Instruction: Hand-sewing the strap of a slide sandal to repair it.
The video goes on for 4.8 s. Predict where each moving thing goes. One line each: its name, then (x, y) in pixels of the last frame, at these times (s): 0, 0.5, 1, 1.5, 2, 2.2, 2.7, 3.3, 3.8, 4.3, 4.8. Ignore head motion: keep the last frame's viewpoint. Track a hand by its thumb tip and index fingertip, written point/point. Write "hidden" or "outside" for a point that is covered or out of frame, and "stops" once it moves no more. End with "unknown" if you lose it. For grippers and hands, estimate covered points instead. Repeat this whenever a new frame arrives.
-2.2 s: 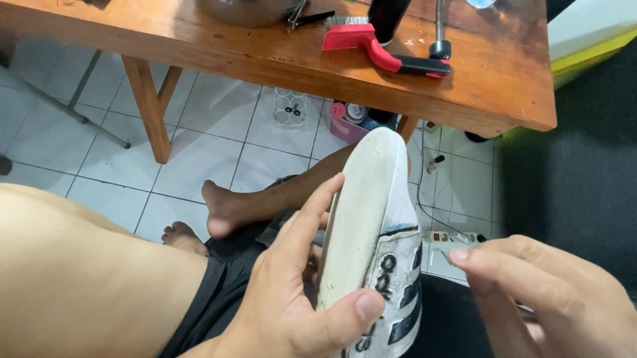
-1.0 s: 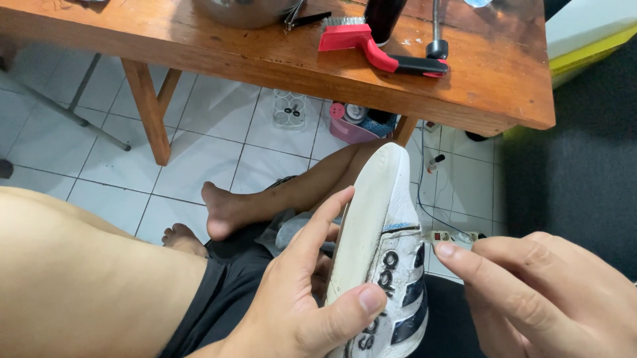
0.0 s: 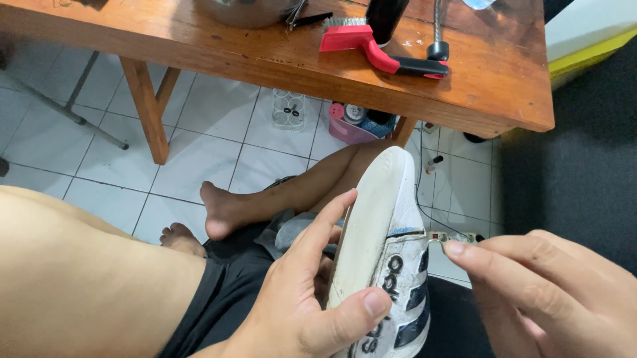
white Adidas slide sandal with dark stripes: (380, 264) (379, 264) (381, 263) (381, 264) (380, 265) (379, 265) (378, 265) (380, 266) (380, 266) (387, 266) (393, 268)
double-ended metal hook pick: (440, 245) (433, 248) (433, 246) (435, 248) (436, 249) (434, 249) (434, 251) (439, 254) (438, 255) (476, 300) (480, 289)
left hand: (378, 295)/(356, 191) (377, 295)/(358, 192) (378, 294)/(359, 192) (378, 296)/(359, 194) (379, 297)/(358, 193) (378, 296)/(358, 193) (375, 292)/(355, 193) (378, 292)/(358, 195) (378, 295)/(358, 195) (402, 309)/(364, 192) (410, 312)/(369, 192)
right hand: (470, 261)/(449, 244) (463, 275)/(444, 247) (457, 272)/(441, 246) (467, 270)/(446, 250) (464, 269)/(444, 249) (463, 270)/(447, 250) (466, 268)/(445, 252) (474, 276)/(447, 254) (469, 271)/(451, 254) (443, 299)/(440, 271) (452, 282)/(450, 278)

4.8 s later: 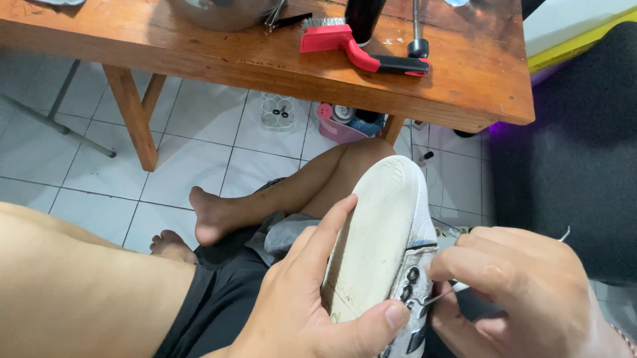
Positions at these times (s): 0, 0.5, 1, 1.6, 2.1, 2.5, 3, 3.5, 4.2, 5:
white Adidas slide sandal with dark stripes: (379, 268) (384, 271) (384, 272) (385, 274) (383, 272) (383, 272) (384, 274) (378, 272) (372, 278) (371, 280)
double-ended metal hook pick: (464, 285) (469, 282) (446, 295) (457, 291) (461, 289) (467, 289) (444, 295) (467, 287) (499, 286) (485, 290)
left hand: (395, 312)/(354, 192) (399, 313)/(359, 194) (399, 318)/(361, 196) (399, 317)/(363, 199) (397, 316)/(364, 196) (397, 316)/(363, 198) (398, 317)/(364, 199) (393, 316)/(360, 198) (393, 335)/(356, 197) (392, 331)/(355, 202)
right hand: (437, 279)/(434, 276) (439, 286)/(460, 297) (441, 295)/(454, 308) (434, 279)/(436, 289) (433, 276)/(437, 281) (434, 280)/(451, 283) (437, 281)/(440, 285) (430, 280)/(431, 253) (439, 290)/(408, 255) (433, 296)/(411, 262)

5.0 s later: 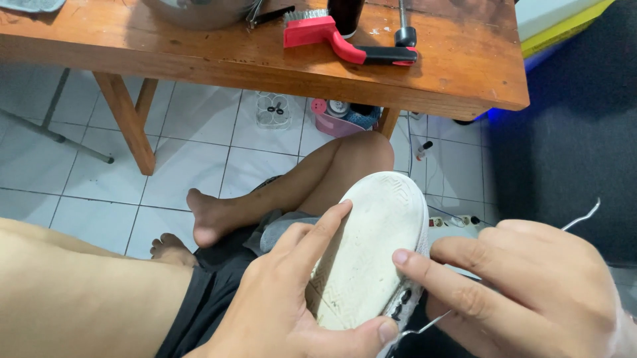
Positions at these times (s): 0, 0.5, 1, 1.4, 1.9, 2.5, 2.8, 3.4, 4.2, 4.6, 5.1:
white Adidas slide sandal with dark stripes: (365, 276) (355, 271) (357, 270) (353, 267) (353, 267) (352, 260) (356, 260) (357, 263) stops
double-ended metal hook pick: (478, 283) (495, 282) (502, 264) (509, 261) (483, 263) (481, 284) (487, 287) (484, 280) (479, 234) (478, 239) (479, 242)
left hand: (387, 327)/(348, 197) (370, 313)/(336, 192) (374, 313)/(338, 192) (368, 307)/(337, 188) (355, 292)/(340, 190) (371, 301)/(325, 179) (377, 304)/(326, 178) (372, 304)/(333, 182) (364, 305)/(336, 184) stops
right hand: (426, 291)/(402, 258) (423, 230)/(440, 236) (422, 232)/(420, 224) (428, 261)/(420, 243) (412, 270)/(402, 248) (409, 280)/(404, 265) (409, 295)/(413, 278) (443, 276)/(446, 244) (441, 247)/(440, 235) (433, 255)/(430, 241) (438, 256)/(434, 246)

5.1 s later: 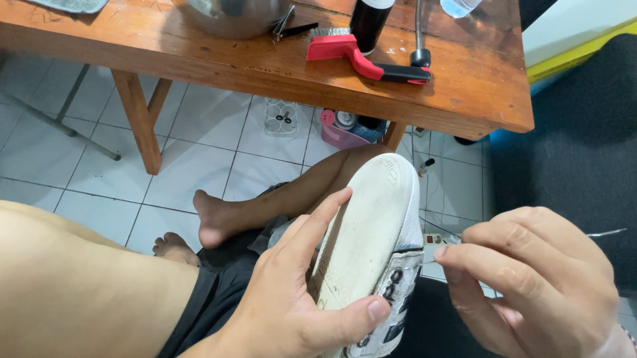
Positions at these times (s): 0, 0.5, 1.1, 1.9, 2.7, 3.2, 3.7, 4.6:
white Adidas slide sandal with dark stripes: (370, 268) (372, 270) (371, 270) (358, 262) (359, 264) (354, 257) (349, 251) (348, 246)
double-ended metal hook pick: (488, 250) (491, 246) (489, 246) (474, 258) (474, 249) (472, 256) (438, 268) (458, 243)
left hand: (378, 307)/(348, 190) (380, 309)/(351, 190) (379, 310)/(348, 191) (362, 264)/(344, 186) (364, 270)/(347, 186) (358, 253)/(344, 183) (348, 223)/(332, 177) (336, 210)/(332, 181)
right hand: (448, 262)/(444, 252) (445, 257)/(450, 244) (442, 260)/(451, 243) (444, 266)/(434, 258) (441, 260)/(439, 250) (438, 266)/(435, 255) (408, 290)/(396, 278) (424, 258)/(422, 253)

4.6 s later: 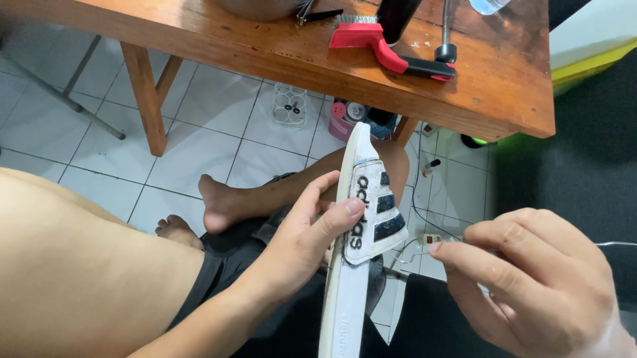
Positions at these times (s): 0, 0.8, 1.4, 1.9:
white Adidas slide sandal with dark stripes: (360, 239) (330, 235) hidden hidden
double-ended metal hook pick: (478, 243) (449, 203) (469, 181) (485, 198)
left hand: (354, 201)/(346, 173) (297, 179)/(342, 192) unknown
right hand: (441, 255)/(440, 250) (402, 233)/(400, 196) (439, 192)/(434, 168) (450, 201)/(435, 181)

